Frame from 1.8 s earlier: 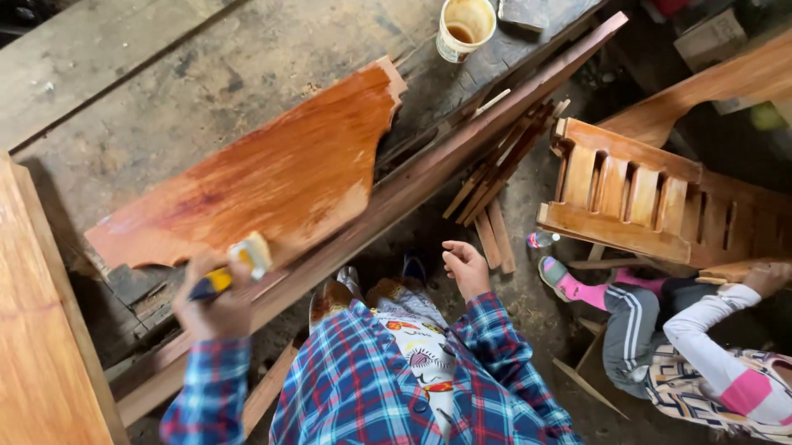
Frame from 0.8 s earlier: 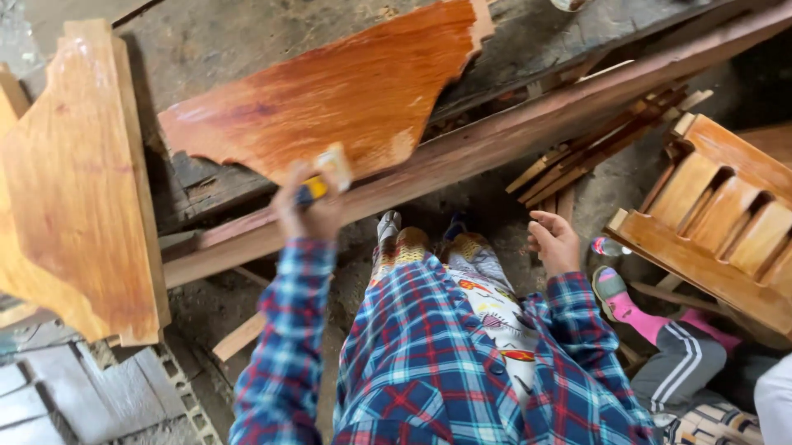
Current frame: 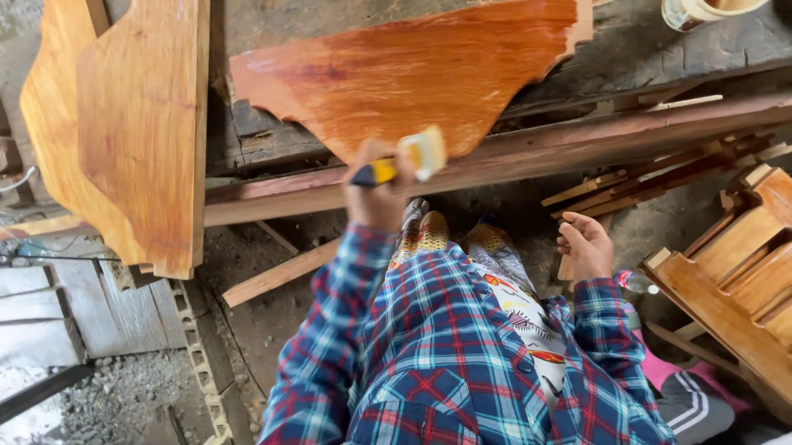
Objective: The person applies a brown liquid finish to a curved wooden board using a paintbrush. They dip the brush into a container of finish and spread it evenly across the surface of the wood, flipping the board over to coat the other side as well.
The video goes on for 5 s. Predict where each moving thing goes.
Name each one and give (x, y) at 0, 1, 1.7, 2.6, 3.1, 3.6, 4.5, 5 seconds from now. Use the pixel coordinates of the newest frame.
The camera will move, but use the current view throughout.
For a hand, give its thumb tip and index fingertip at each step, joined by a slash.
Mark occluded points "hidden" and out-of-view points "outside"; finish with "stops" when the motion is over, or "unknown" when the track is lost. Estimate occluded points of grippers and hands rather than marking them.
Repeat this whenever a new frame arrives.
paintbrush with yellow and black handle: (400, 163) (378, 143) (319, 55) (217, 85) (317, 135) (343, 64) (376, 49) (537, 20)
left hand: (399, 157)/(397, 162) (377, 136)/(372, 136) (315, 32)/(314, 27) (229, 70)/(223, 82) (323, 136)/(314, 123) (342, 44)/(341, 42) (375, 39)/(371, 46) (537, 6)/(532, 24)
right hand: (563, 227)/(568, 216) (527, 208)/(534, 197) (512, 217)/(515, 209) (479, 209)/(484, 201) (496, 208)/(502, 199) (552, 203)/(554, 195) (619, 182)/(617, 176) (618, 189)/(617, 183)

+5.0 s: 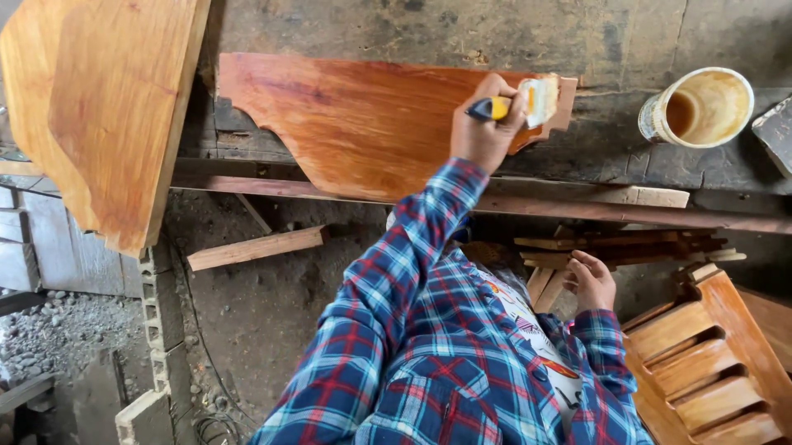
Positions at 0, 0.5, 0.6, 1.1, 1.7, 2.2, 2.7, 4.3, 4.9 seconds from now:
paintbrush with yellow and black handle: (515, 105) (342, 166) (359, 169) (371, 208) (425, 185) (290, 187) (321, 199) (327, 60) (226, 63)
left hand: (517, 93)/(510, 107) (346, 157)/(344, 160) (359, 162)/(357, 164) (375, 199)/(373, 202) (431, 179)/(426, 178) (303, 182)/(294, 181) (332, 192)/(326, 187) (325, 43)/(316, 42) (225, 46)/(223, 48)
right hand: (572, 259)/(573, 252) (558, 251)/(563, 243) (557, 246)/(562, 239) (547, 250)/(551, 242) (543, 253)/(548, 244) (513, 249)/(517, 240) (508, 264)/(513, 256) (471, 265)/(475, 259) (485, 268)/(487, 263)

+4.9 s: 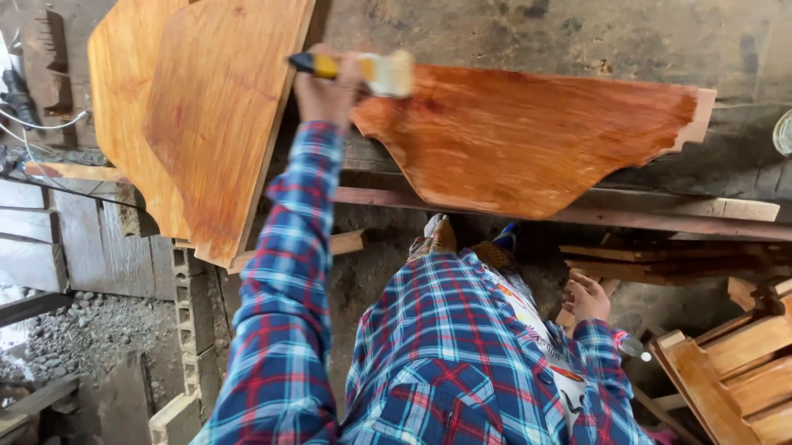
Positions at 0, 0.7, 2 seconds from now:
paintbrush with yellow and black handle: (353, 70) (617, 89) (586, 170)
white plastic container of finish: (783, 132) (783, 132) outside
left hand: (357, 53)/(350, 55) (626, 71)/(612, 67) (595, 163)/(584, 167)
right hand: (570, 279)/(571, 274) (598, 296)/(599, 292) (781, 127)/outside

